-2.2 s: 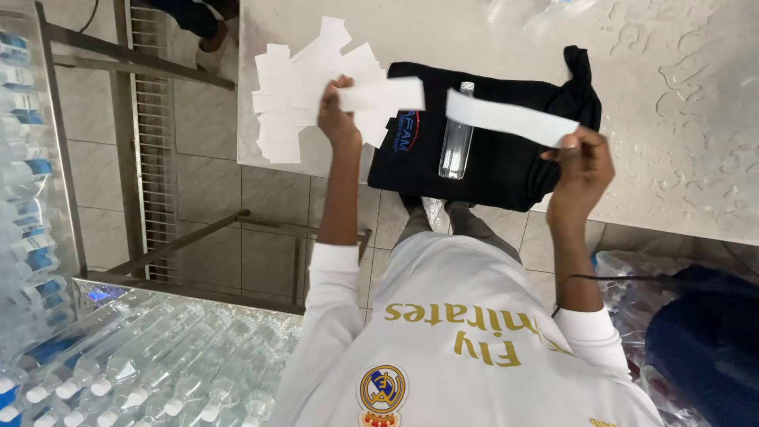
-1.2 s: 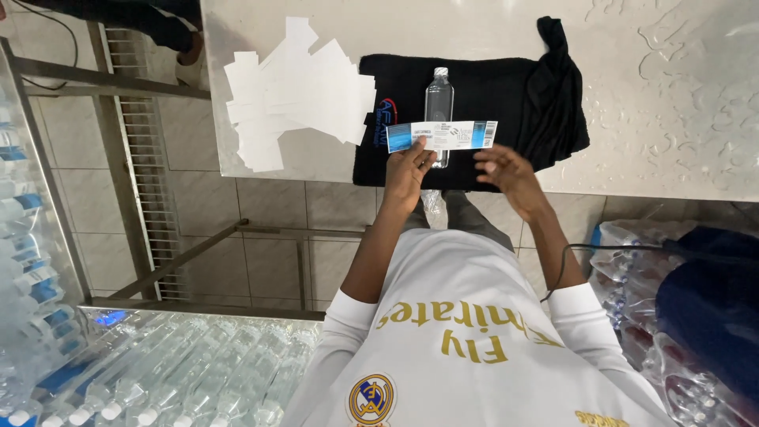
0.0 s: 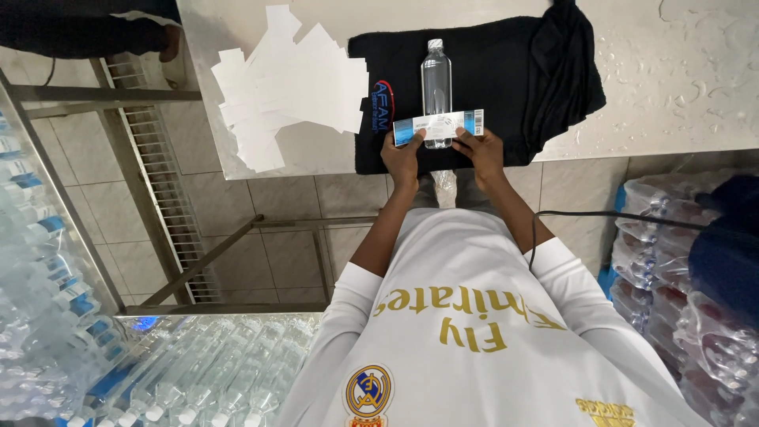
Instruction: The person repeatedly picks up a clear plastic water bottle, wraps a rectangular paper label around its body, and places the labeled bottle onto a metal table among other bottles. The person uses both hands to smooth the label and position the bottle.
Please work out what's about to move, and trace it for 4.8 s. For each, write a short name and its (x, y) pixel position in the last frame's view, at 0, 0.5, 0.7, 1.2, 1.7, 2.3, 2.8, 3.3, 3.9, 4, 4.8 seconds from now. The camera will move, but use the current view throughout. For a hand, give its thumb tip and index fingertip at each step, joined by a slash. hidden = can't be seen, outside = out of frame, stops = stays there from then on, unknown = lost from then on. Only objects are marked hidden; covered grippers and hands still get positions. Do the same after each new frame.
clear plastic water bottle: (436, 94) (436, 94) (436, 94) (435, 88) (442, 98) (470, 105) (580, 71) (590, 82) outside outside outside
blue and white bottle label: (439, 127) (437, 127) (432, 127) (442, 115) (475, 121) (499, 134) (536, 99) (532, 96) outside hidden hidden
left hand: (427, 127)/(411, 128) (425, 127)/(410, 128) (418, 129)/(384, 129) (421, 126)/(379, 140) (443, 70)/(418, 58) (481, 88)/(451, 75) (603, 95)/(560, 30) (540, 106)/(525, 68) (414, 161)/(384, 137) (405, 176)/(378, 158) (416, 134)/(426, 143)
right hand: (458, 127)/(460, 129) (454, 128)/(458, 129) (448, 129)/(454, 130) (445, 126)/(467, 116) (481, 141)/(508, 96) (500, 118)/(493, 100) (538, 97)/(575, 64) (543, 103)/(573, 59) outside outside outside

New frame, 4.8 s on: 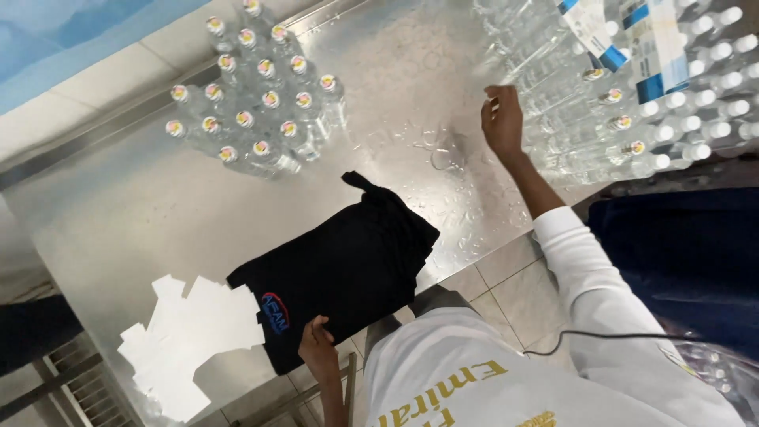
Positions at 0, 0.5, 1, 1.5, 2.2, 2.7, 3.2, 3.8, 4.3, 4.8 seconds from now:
clear plastic water bottle: hidden hidden (433, 88) (343, 268) (306, 280) (316, 275) stops
blue and white bottle label: hidden hidden hidden hidden hidden hidden (491, 99) (354, 308) (331, 332) (329, 332)
left hand: (314, 319)/(329, 320) (331, 362)/(354, 383) (354, 336)/(374, 356) (335, 338)/(349, 346) (318, 296)/(280, 299) (336, 282)/(314, 291) (324, 306)/(306, 301) (324, 315)/(312, 299) (320, 336)/(317, 326) (329, 333)/(325, 321)

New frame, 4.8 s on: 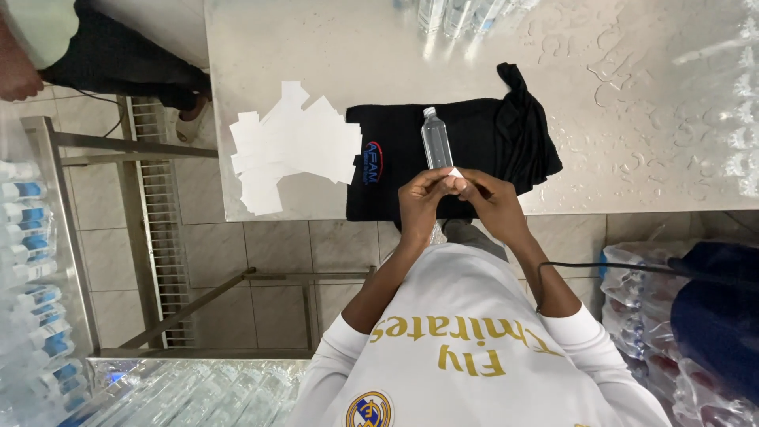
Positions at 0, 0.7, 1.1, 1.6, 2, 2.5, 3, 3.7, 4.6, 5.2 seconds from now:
blue and white bottle label: (455, 176) (516, 154) (448, 173) (480, 173) (475, 193) (454, 172) (476, 143) (454, 184) (432, 180) (441, 178)
white backing paper strip: hidden (465, 158) (440, 151) (426, 161) (416, 168) (405, 175) (304, 152) hidden hidden hidden
left hand: (452, 178)/(451, 167) (443, 163)/(439, 154) (424, 144)/(414, 130) (462, 160)/(458, 149) (481, 184)/(478, 157) (367, 160)/(384, 152) (341, 145)/(325, 144) (438, 173)/(440, 175) (417, 187)/(419, 193) (430, 185)/(425, 190)
right hand: (456, 183)/(451, 171) (541, 151)/(525, 168) (507, 178)/(506, 173) (492, 165)/(492, 164) (476, 174)/(475, 173) (477, 156)/(478, 157) (503, 156)/(500, 152) (483, 224)/(483, 193) (464, 188)/(447, 190) (452, 179)/(458, 183)

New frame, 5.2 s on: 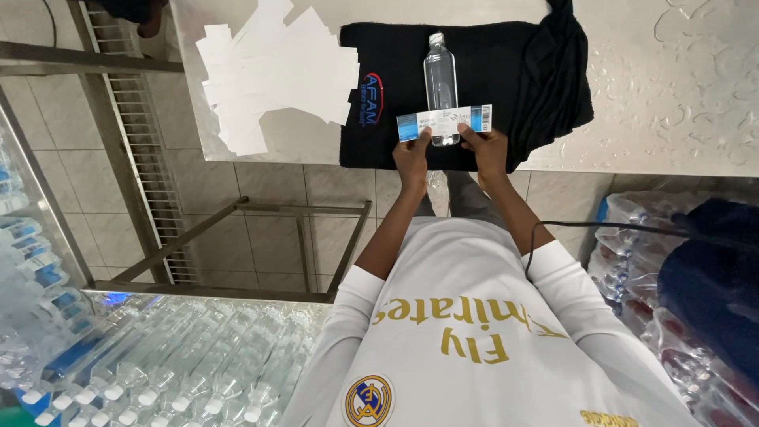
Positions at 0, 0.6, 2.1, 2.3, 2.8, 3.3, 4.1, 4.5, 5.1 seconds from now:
clear plastic water bottle: (441, 90) (441, 90) (441, 90) (443, 87) (438, 81) (423, 105) (554, 107) (603, 108) outside
blue and white bottle label: (445, 122) (450, 123) (442, 121) (446, 118) (464, 118) (471, 120) (462, 139) (534, 94) (548, 12)
left hand: (432, 131)/(425, 135) (439, 140)/(432, 140) (431, 131)/(425, 138) (435, 126)/(429, 130) (386, 130)/(360, 95) (434, 75)/(396, 65) (585, 144)/(556, 52) (533, 126)/(539, 90) (452, 143)/(433, 114)
right hand: (458, 124)/(464, 129) (465, 125)/(472, 129) (452, 130)/(460, 125) (435, 126)/(471, 111) (457, 151)/(488, 93) (448, 162)/(465, 119) (492, 137)/(532, 94) (571, 104)/(597, 88) (556, 11)/outside

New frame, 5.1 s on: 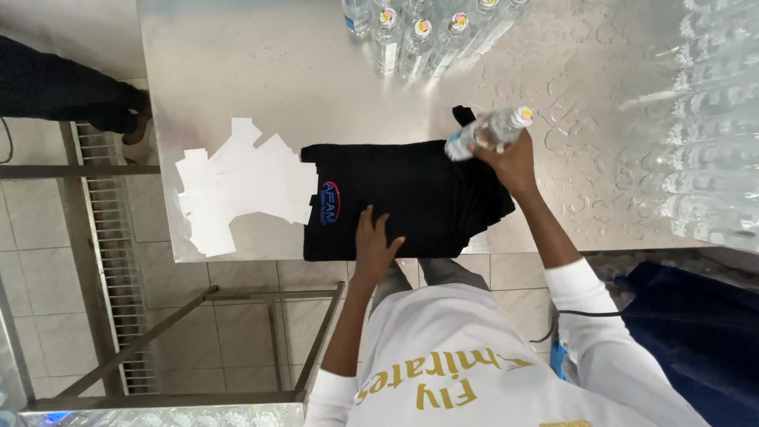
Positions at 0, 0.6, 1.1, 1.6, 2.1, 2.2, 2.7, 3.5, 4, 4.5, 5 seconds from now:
clear plastic water bottle: (486, 133) (470, 68) stops
clear plastic water bottle: hidden (727, 214) (719, 221) (597, 226) (387, 198) (356, 194) (361, 192) (406, 203) (416, 213) (414, 203) (402, 197)
blue and white bottle label: hidden hidden hidden hidden hidden hidden hidden outside (592, 119) outside (679, 114)
left hand: (405, 238)/(386, 214) (434, 236)/(424, 218) (447, 222)/(445, 210) (428, 249)/(425, 236) (380, 242)/(374, 228) (366, 234)/(347, 217) (371, 199)/(343, 197) (390, 214)/(392, 194) (456, 186)/(454, 163) (420, 233)/(422, 228) (476, 208)/(478, 199)
right hand: (464, 145)/(486, 116) (470, 93)/(509, 58) (740, 217)/outside (617, 204)/(622, 197) (460, 154)/(468, 178) (492, 151)/(496, 168) outside outside (607, 163)/(603, 163) outside (689, 142)/(698, 137)

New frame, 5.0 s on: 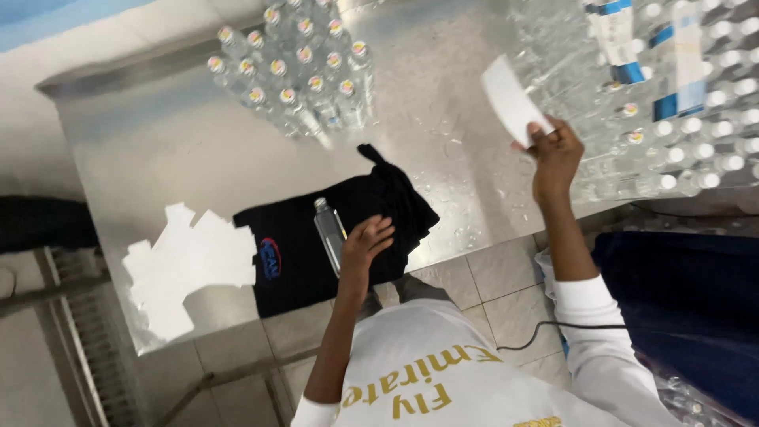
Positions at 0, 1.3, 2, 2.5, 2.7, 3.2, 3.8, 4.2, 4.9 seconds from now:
blue and white bottle label: (516, 102) (349, 256) (340, 267) (352, 257) (359, 260) (339, 269) (340, 271) (365, 221) (327, 256)
white backing paper strip: hidden hidden (288, 267) hidden hidden hidden (297, 276) (218, 254) (195, 262)
left hand: (372, 225)/(380, 216) (343, 259)/(350, 253) (282, 254)/(288, 250) (353, 251)/(350, 243) (358, 252)/(356, 245) (349, 271)/(341, 247) (301, 250)/(316, 238) (189, 261)/(187, 264) (317, 257)/(320, 254)
right hand: (532, 121)/(539, 116) (355, 261)/(351, 248) (376, 296)/(376, 292) (360, 255)/(354, 246) (367, 257)/(363, 254) (343, 266)/(338, 260) (338, 260)/(333, 253) (389, 220)/(393, 214) (360, 280)/(355, 272)

